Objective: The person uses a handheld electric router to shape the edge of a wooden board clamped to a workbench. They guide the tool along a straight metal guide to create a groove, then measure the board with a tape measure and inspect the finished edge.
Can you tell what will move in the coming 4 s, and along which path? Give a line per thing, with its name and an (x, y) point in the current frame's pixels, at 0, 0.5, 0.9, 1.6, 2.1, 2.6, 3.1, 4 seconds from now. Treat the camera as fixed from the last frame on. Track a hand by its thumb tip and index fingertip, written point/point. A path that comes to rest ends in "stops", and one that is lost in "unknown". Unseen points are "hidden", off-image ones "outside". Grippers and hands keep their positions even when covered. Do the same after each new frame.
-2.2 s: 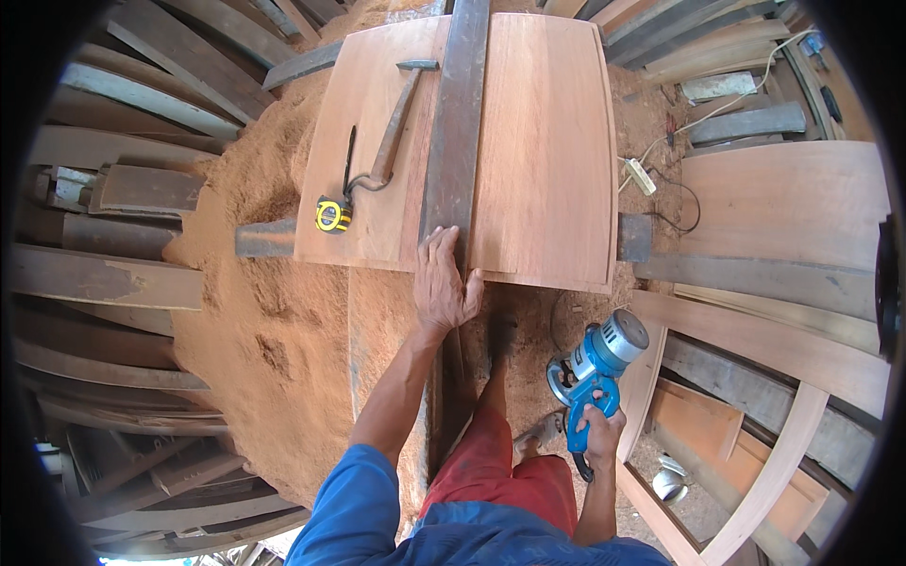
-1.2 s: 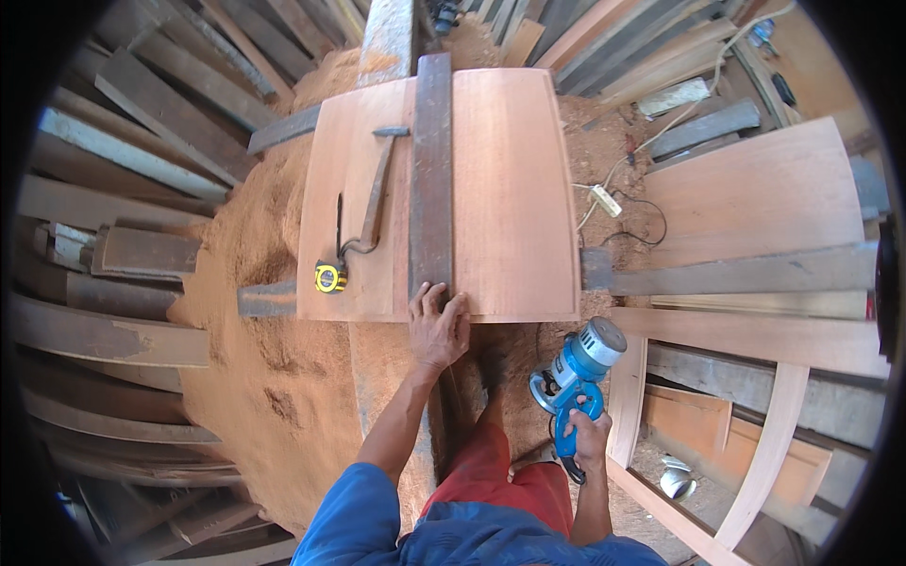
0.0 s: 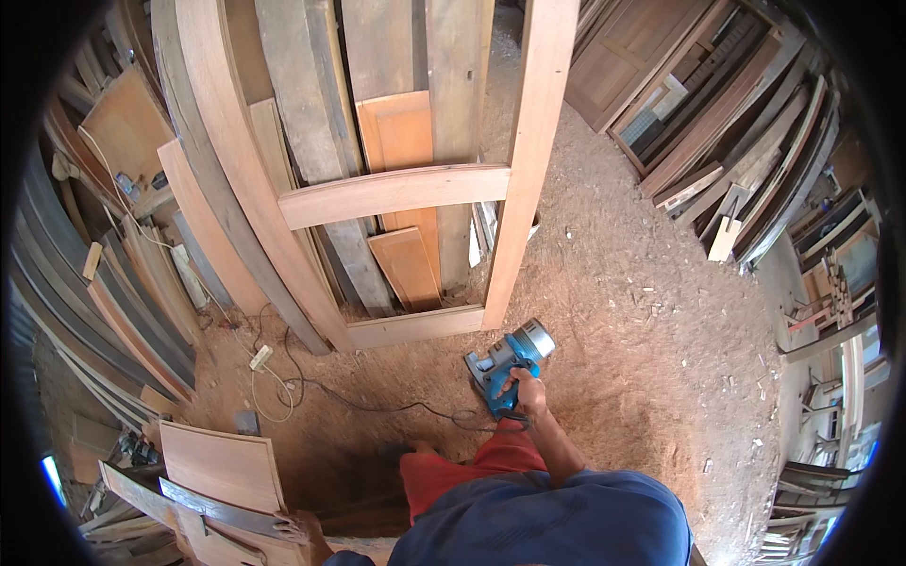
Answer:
blue and silver electric router: (511, 359) (529, 377) (541, 385) (523, 389) (510, 394) stops
left hand: (297, 512)/(273, 512) (313, 511)/(296, 512) (352, 510)/(339, 517) (372, 508)/(359, 517) stops
right hand: (513, 367)/(508, 376) (530, 384)/(526, 393) (542, 386)/(537, 394) (531, 389)/(528, 395) (517, 398)/(514, 403) stops

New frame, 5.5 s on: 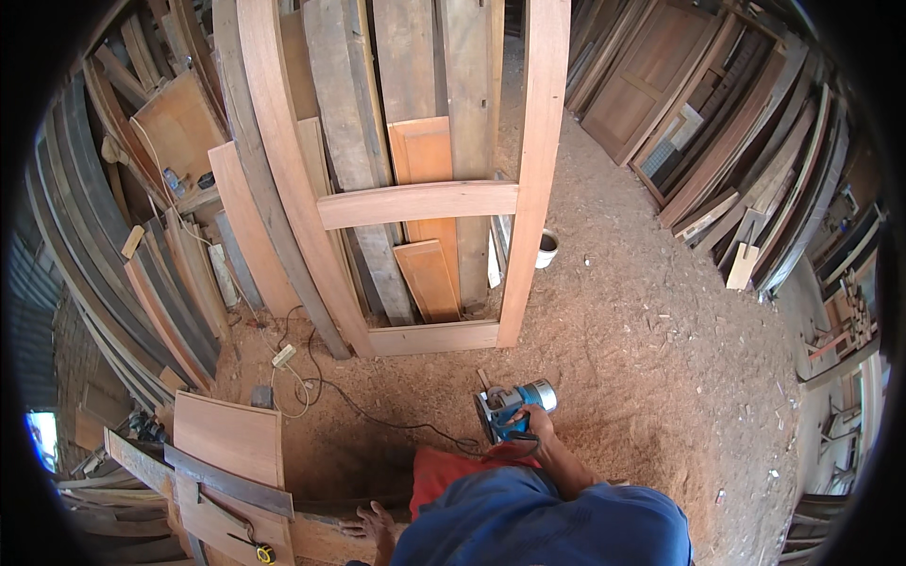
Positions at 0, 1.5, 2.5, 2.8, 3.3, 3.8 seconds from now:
blue and silver electric router: (515, 405) (251, 379) (269, 461) (266, 458) stops
left hand: (372, 501)/(357, 512) (316, 519)/(307, 522) (295, 487)/(276, 489) (292, 486)/(283, 487) stops
right hand: (524, 404)/(523, 408) (288, 395)/(278, 386) (313, 476)/(302, 467) stops

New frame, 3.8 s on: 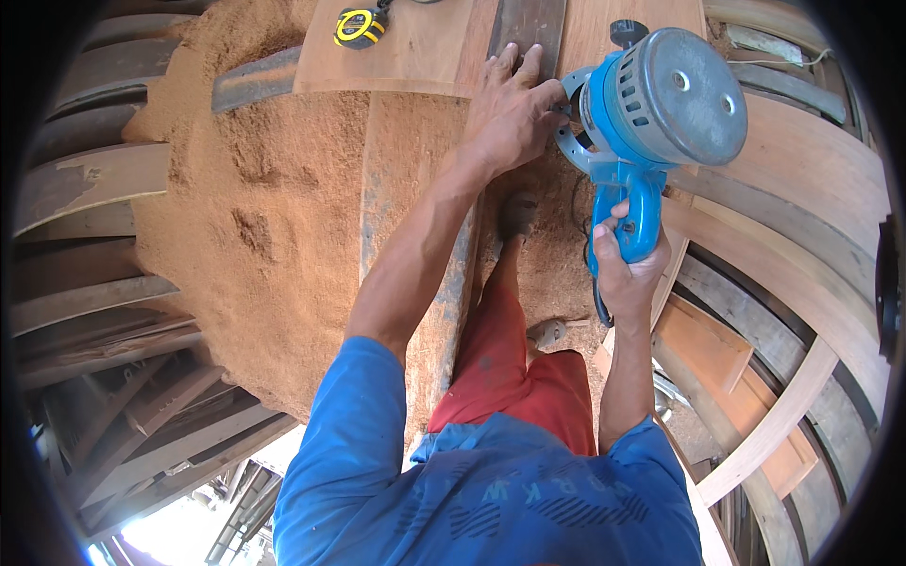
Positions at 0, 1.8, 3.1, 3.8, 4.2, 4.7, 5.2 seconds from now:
blue and silver electric router: (647, 120) (646, 100) (646, 103) (649, 76) (648, 65) (648, 58) (646, 50)
left hand: (557, 118)/(560, 100) (563, 99)/(566, 79) (559, 102)/(560, 81) (563, 83)/(564, 62) (562, 71)/(563, 53) (563, 67)/(565, 48) (565, 59)/(562, 40)
right hand: (598, 229)/(611, 214) (602, 203)/(615, 191) (597, 209)/(610, 196) (602, 178)/(615, 165) (602, 170)/(616, 156) (606, 162)/(618, 148) (605, 152)/(618, 137)

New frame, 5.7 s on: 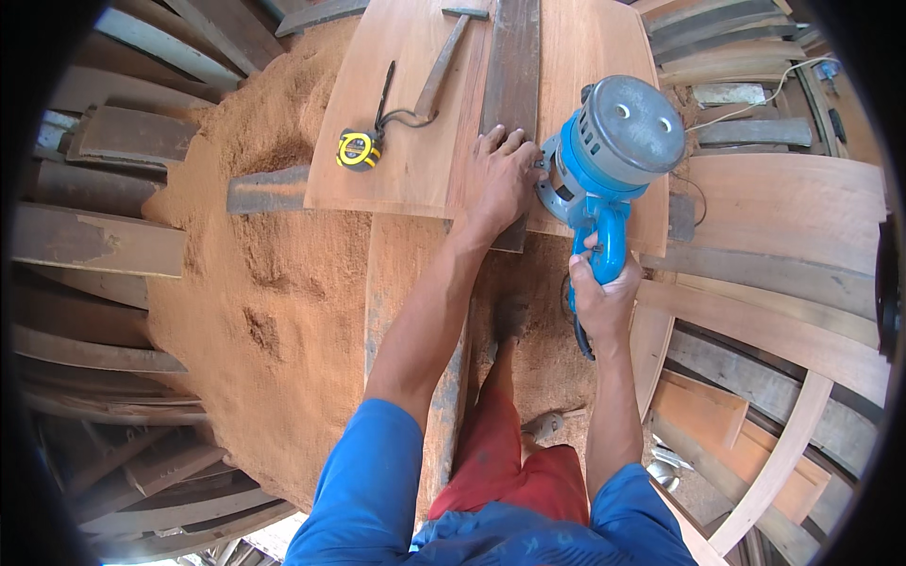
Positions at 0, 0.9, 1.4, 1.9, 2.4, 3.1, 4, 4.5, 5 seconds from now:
blue and silver electric router: (607, 153) (607, 140) (604, 132) (603, 128) (605, 122) (607, 182) (607, 137) (605, 122) (604, 116)
left hand: (541, 174)/(535, 158) (541, 160)/(535, 142) (534, 162)/(520, 123) (528, 174)/(514, 118) (546, 148)/(542, 128) (539, 197)/(535, 179) (545, 157)/(538, 139) (539, 151)/(527, 113) (530, 168)/(519, 108)
right hand: (575, 261)/(586, 242) (577, 241)/(587, 225) (576, 234)/(585, 219) (579, 223)/(588, 211) (580, 224)/(588, 209) (569, 289)/(581, 273) (578, 238)/(586, 226) (581, 214)/(588, 202) (583, 209)/(589, 195)

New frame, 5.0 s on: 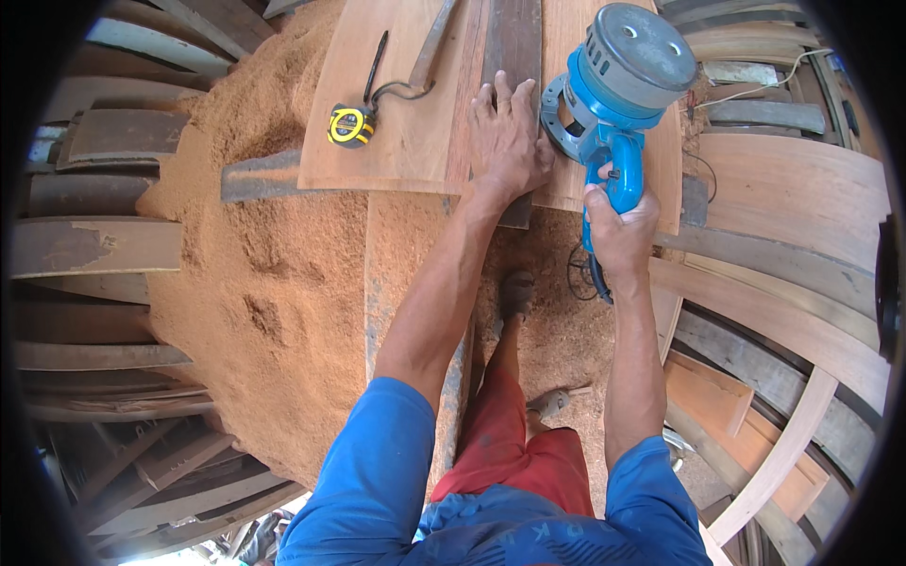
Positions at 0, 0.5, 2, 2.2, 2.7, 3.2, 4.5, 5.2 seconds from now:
blue and silver electric router: (614, 91) (614, 81) (610, 61) (611, 62) (613, 66) (612, 58) (607, 34) (605, 20)
left hand: (534, 144)/(522, 81) (532, 147)/(524, 82) (534, 148)/(526, 84) (541, 136)/(529, 76) (549, 97)/(520, 51) (542, 117)/(513, 56) stops
right hand: (591, 190)/(597, 174) (591, 177)/(597, 163) (595, 152)/(601, 139) (593, 152)/(600, 141) (595, 144)/(601, 135) (592, 139)/(599, 130) (592, 97)/(598, 90) (591, 84)/(596, 76)

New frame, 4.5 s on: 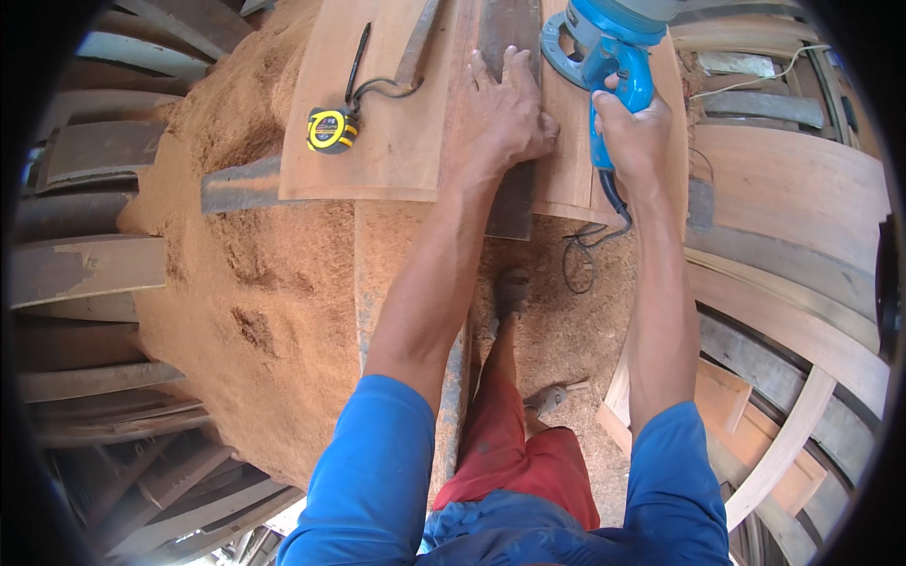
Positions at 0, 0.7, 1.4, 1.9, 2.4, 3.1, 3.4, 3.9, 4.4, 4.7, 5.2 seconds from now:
blue and silver electric router: (612, 25) (609, 9) (611, 17) (615, 45) (622, 133) (619, 177) (620, 109) (616, 39) (609, 13) (608, 7) outside
left hand: (540, 117)/(512, 49) (539, 116)/(511, 50) (546, 115)/(519, 54) (557, 80)/(547, 40) (545, 142)/(542, 117) (535, 174)/(538, 156) (541, 118)/(539, 102) (541, 80)/(509, 46) (539, 102)/(514, 46) (539, 105)/(516, 52) (534, 107)/(518, 56)
right hand: (596, 93)/(601, 85) (594, 79)/(599, 70) (591, 90)/(599, 83) (585, 131)/(591, 124) (572, 242)/(585, 226) (568, 283)/(582, 272) (577, 219)/(591, 202) (584, 133)/(595, 121) (584, 91)/(591, 82) (585, 81)/(591, 74) (585, 70)/(590, 63)

